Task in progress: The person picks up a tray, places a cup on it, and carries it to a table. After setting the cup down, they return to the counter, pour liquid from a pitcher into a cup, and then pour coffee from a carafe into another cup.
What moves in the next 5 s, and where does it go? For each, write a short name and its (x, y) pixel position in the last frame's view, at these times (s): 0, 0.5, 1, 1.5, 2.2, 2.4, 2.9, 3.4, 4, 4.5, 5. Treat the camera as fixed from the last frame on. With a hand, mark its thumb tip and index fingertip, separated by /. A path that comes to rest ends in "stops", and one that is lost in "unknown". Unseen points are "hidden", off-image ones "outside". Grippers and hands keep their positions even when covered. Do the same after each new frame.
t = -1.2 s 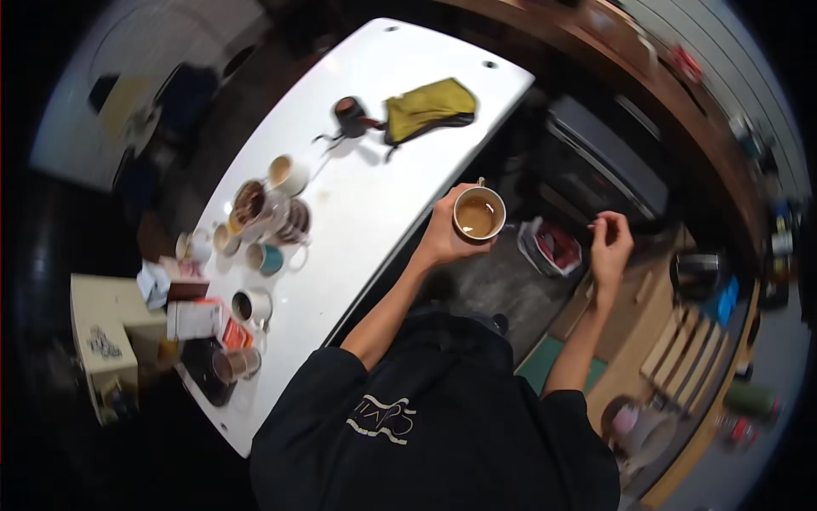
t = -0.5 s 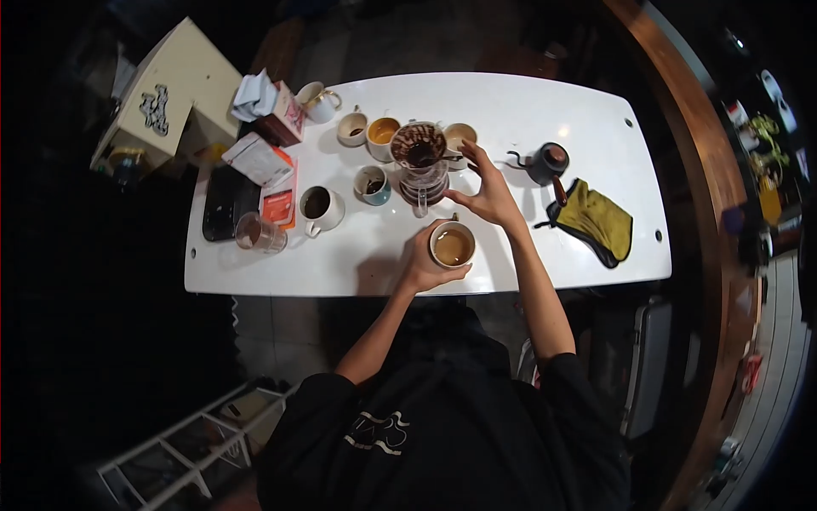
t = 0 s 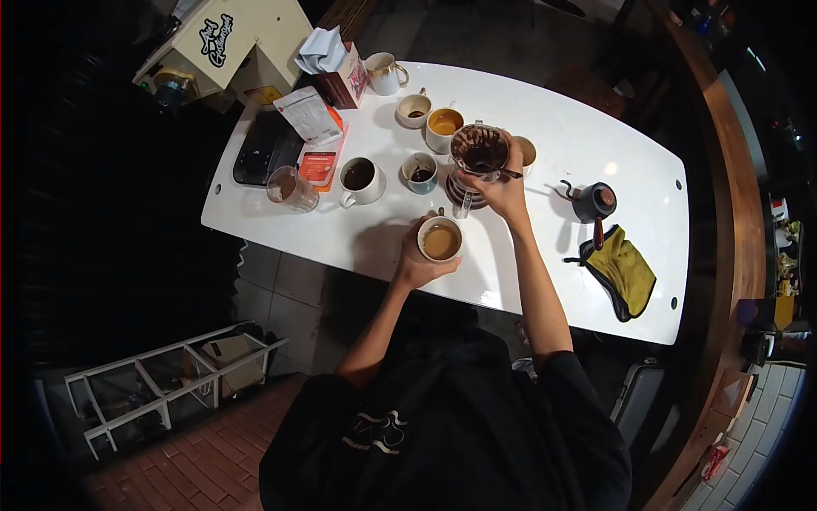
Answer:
cream ceramic mug of coffee: (439, 239) (434, 226) (432, 221) (429, 219) (423, 223) (422, 218) (414, 220) (431, 227) stops
pour-over dripper with coffee grounds: (480, 151) (492, 134) (524, 131) stops
ribbed glass coffee carafe: (466, 190) (466, 190) (466, 190) (466, 190) (474, 184) (477, 189) (503, 201) (490, 231) (479, 227) (474, 225) (471, 226)
left hand: (459, 258)/(446, 227) (452, 243)/(440, 212) (452, 238)/(439, 208) (448, 238)/(433, 203) (443, 241)/(429, 207) (445, 244)/(430, 202) (438, 249)/(423, 201) (452, 246)/(435, 210) stops
right hand: (459, 175)/(502, 129) (473, 155)/(511, 114) (505, 147)/(537, 118) (525, 172)/(546, 164) (478, 203)/(469, 212) (488, 202)/(477, 213) (532, 204)/(524, 223) (511, 215)/(531, 238) (486, 214)/(512, 227) (479, 216)/(499, 225) (478, 216)/(493, 218)

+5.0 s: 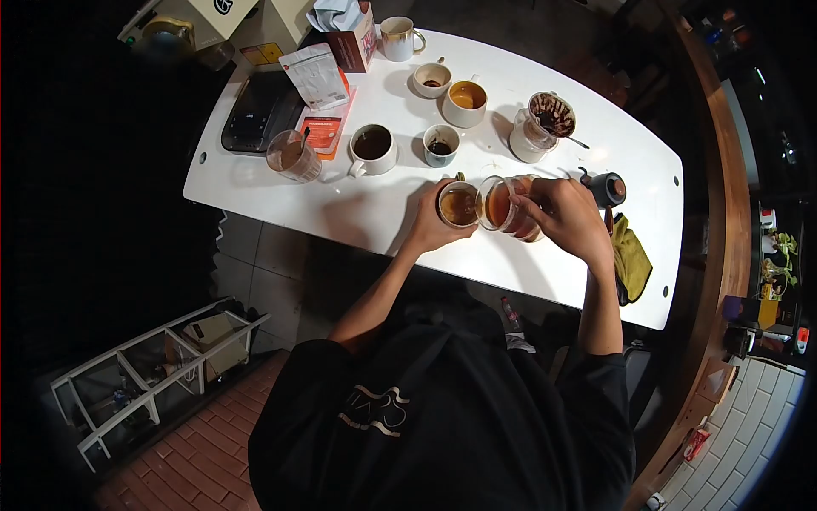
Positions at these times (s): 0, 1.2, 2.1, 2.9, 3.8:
cream ceramic mug of coffee: (458, 204) (438, 199) (446, 203) stops
pour-over dripper with coffee grounds: (550, 116) (550, 116) (550, 116) (550, 117) (514, 133)
ribbed glass coffee carafe: (511, 208) (502, 199) (494, 164) stops
left hand: (477, 226)/(466, 189) (459, 214)/(445, 180) (467, 221)/(453, 190) (473, 217)/(460, 194) (477, 221)/(453, 190)
right hand: (520, 199)/(531, 201) (532, 195)/(535, 222) (513, 179)/(508, 192) (535, 138)/(577, 120) (500, 155)/(529, 120)

